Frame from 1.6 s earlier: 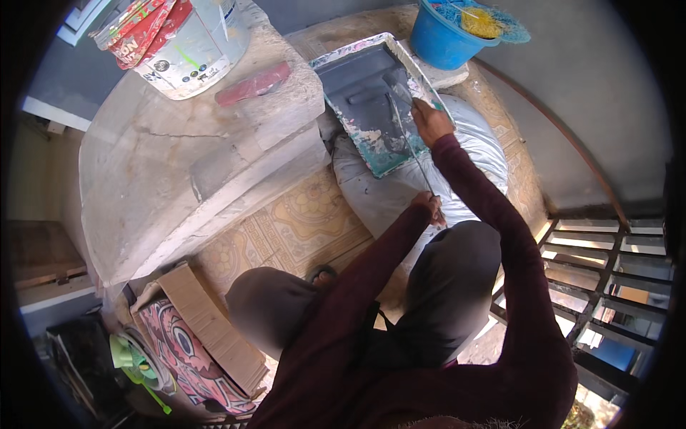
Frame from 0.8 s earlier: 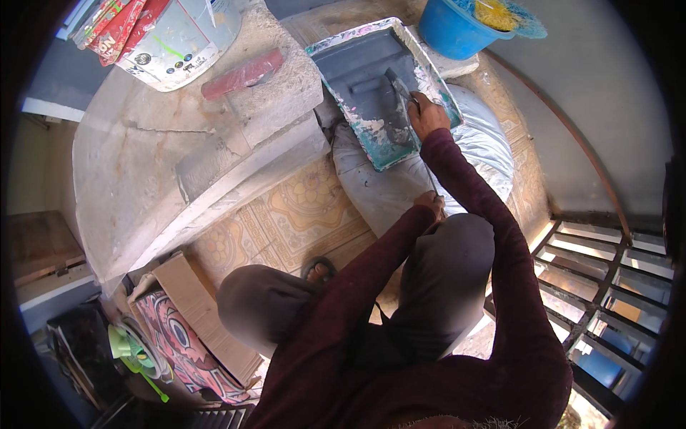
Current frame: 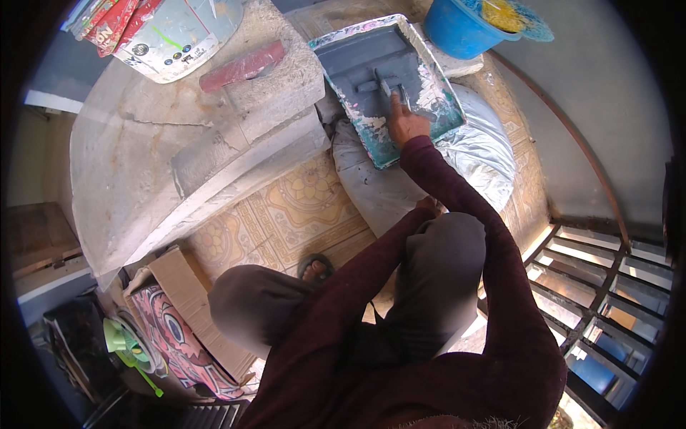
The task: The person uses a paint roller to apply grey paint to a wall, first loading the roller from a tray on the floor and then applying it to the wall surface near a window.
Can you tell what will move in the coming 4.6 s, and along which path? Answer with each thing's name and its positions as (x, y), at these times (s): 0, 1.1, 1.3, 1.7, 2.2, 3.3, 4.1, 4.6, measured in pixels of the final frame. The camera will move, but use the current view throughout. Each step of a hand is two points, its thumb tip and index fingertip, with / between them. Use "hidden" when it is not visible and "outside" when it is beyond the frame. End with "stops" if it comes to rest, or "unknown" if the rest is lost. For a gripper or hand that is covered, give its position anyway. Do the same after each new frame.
long paint roller with orange handle: (416, 153) (417, 152) (417, 152) (418, 151) (417, 153) (423, 153) (439, 151) (445, 141)
paintbrush with red-tipped handle: (387, 92) (385, 86) (383, 82) (374, 90) (393, 82) (383, 82) (384, 146) (384, 146)
left hand: (444, 204)/(439, 194) (440, 201)/(434, 200) (440, 198)/(433, 202) (441, 198)/(434, 200) (439, 197)/(433, 201) (442, 200)/(438, 195) (457, 188)/(459, 195) (457, 159)/(458, 159)
right hand: (397, 117)/(397, 94) (393, 104)/(396, 93) (392, 100)/(392, 92) (387, 111)/(389, 100) (402, 105)/(405, 101) (394, 105)/(400, 103) (473, 256)/(473, 241) (482, 233)/(483, 219)

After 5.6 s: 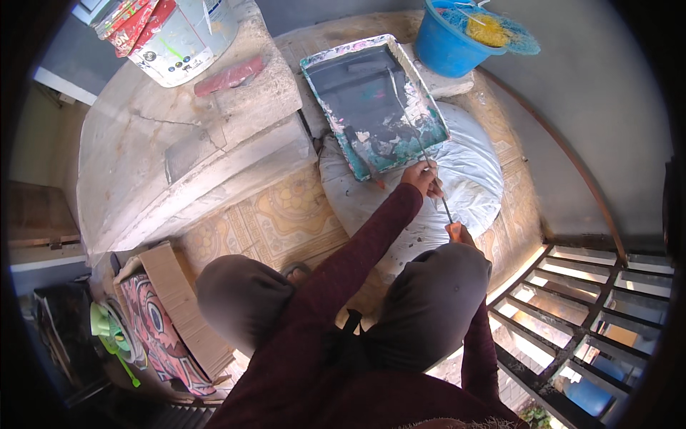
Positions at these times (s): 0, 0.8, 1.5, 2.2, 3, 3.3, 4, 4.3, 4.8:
long paint roller with orange handle: (423, 150) (429, 159) (426, 150) (437, 153) (438, 162) (454, 181) (450, 152) (536, 88) hidden
left hand: (433, 169)/(436, 166) (441, 180)/(443, 177) (436, 168)/(438, 165) (448, 172)/(450, 172) (452, 186)/(452, 188) (475, 222)/(472, 226) (465, 187)/(464, 200) (347, 244)/(356, 249) (131, 396)/(143, 393)
right hand: (457, 237)/(459, 230) (464, 246)/(461, 242) (460, 232)/(461, 229) (475, 238)/(471, 236) (471, 261)/(476, 241) (502, 286)/(499, 282) (512, 255)/(507, 247) (642, 261)/(613, 276) unknown

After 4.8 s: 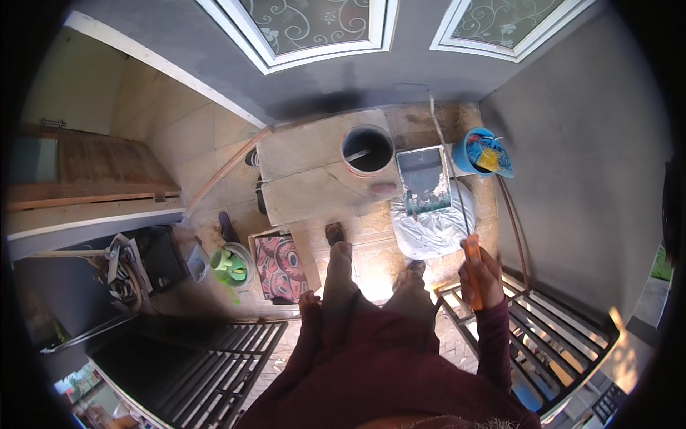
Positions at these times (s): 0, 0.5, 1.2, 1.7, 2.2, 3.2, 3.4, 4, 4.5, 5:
long paint roller with orange handle: (452, 172) (342, 110) (340, 99) (334, 82) (333, 73) (333, 92) (333, 94) (321, 75) (322, 85) (325, 98)
left hand: (312, 290)/(314, 289) (271, 276)/(277, 277) (309, 321)/(312, 322) (311, 309)/(313, 308) (309, 302)/(311, 301) (312, 312)/(315, 311) (311, 312)/(314, 311) (307, 297)/(310, 295) (300, 295)/(304, 294) (299, 310)/(302, 308)
right hand: (475, 257)/(464, 247) (353, 123)/(351, 126) (344, 106)/(344, 106) (343, 97)/(342, 101) (350, 91)/(347, 96) (335, 102)/(336, 102) (334, 99)/(336, 100) (335, 91)/(334, 95) (331, 100)/(331, 103) (327, 106)/(328, 105)

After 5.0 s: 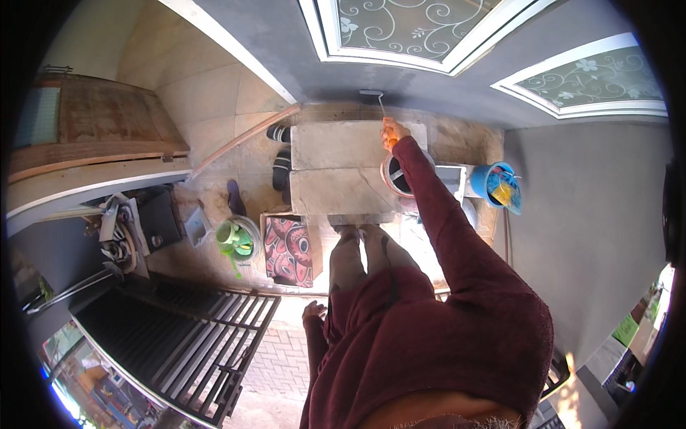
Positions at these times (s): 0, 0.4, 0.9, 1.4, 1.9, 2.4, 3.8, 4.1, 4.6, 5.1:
long paint roller with orange handle: (384, 112) (385, 110) (391, 109) (380, 111) (375, 111) (388, 105) (379, 110) (375, 111) (372, 117) (366, 114)
left hand: (313, 304)/(315, 301) (310, 290)/(312, 287) (305, 283)/(307, 280) (302, 293)/(304, 290) (306, 297)/(307, 295) (304, 278)/(306, 276) (297, 275)/(299, 272) (297, 281)/(297, 278) (294, 281)/(296, 278) (294, 291)/(297, 290)
right hand: (385, 121)/(384, 119) (395, 126)/(393, 125) (407, 130)/(403, 130) (384, 122)/(384, 120) (380, 121)/(379, 120) (404, 128)/(398, 128) (395, 131)/(390, 135) (393, 137)/(388, 141) (390, 142)/(384, 145) (372, 125)/(371, 127)

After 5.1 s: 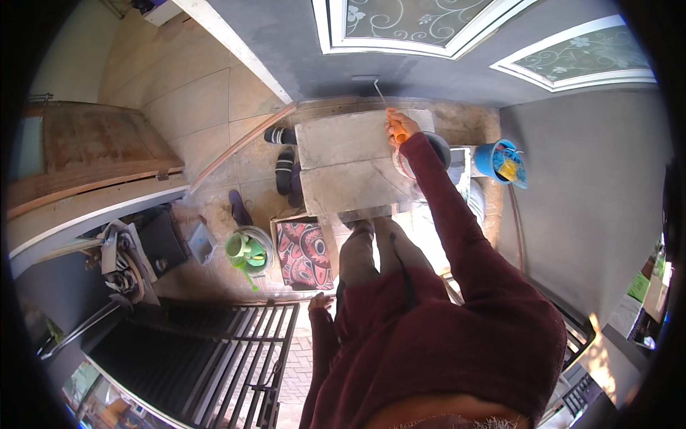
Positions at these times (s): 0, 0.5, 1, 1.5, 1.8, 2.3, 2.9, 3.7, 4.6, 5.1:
long paint roller with orange handle: (384, 102) (360, 142) (332, 156) (338, 157) (339, 156) (339, 159) (340, 159) (350, 169) (365, 171) (370, 169)
left hand: (320, 294)/(322, 293) (348, 203)/(355, 202) (355, 199)/(360, 195) (363, 203)/(365, 197) (365, 201)/(365, 194) (366, 206)/(367, 199) (367, 208)/(367, 201) (372, 222)/(373, 215) (383, 228)/(384, 222) (383, 223)/(383, 216)
right hand: (392, 113)/(390, 114) (379, 187)/(378, 193) (394, 91)/(393, 86) (387, 50)/(360, 50) (384, 46)/(359, 47) (409, 54)/(384, 46) (436, 66)/(427, 56) (440, 144)/(439, 126) (431, 201)/(436, 183) (437, 194)/(440, 179)

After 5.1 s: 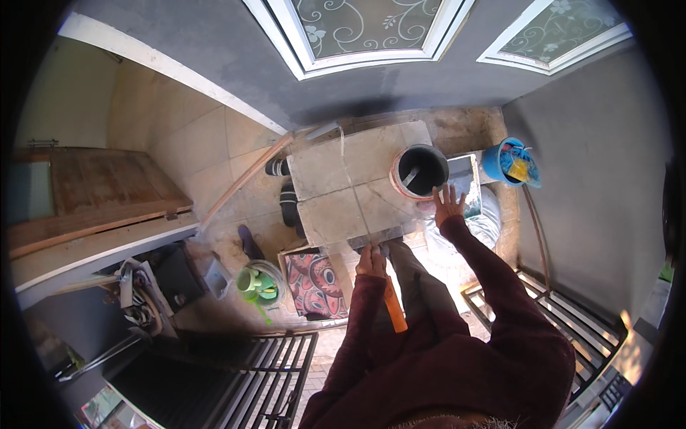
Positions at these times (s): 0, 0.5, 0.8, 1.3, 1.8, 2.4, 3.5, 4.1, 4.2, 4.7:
long paint roller with orange handle: (356, 196) (383, 179) (420, 167) (421, 125) (419, 119) (438, 109) (428, 110) (405, 111) (403, 113) (391, 110)
left hand: (377, 251)/(377, 244) (403, 208)/(402, 207) (427, 191)/(419, 183) (320, 307)/(315, 310) (353, 324)/(351, 329) (349, 308)/(347, 304) (351, 311)/(349, 308) (368, 333)/(369, 337) (372, 338)/(371, 344) (379, 352)/(378, 357)
right hand: (438, 210)/(439, 193) (428, 266)/(419, 269) (457, 231)/(451, 239) (430, 146)/(435, 157) (425, 142)/(427, 148) (451, 141)/(450, 146) (438, 132)/(445, 144) (409, 120)/(411, 128) (404, 120)/(406, 127) (394, 114)/(394, 111)

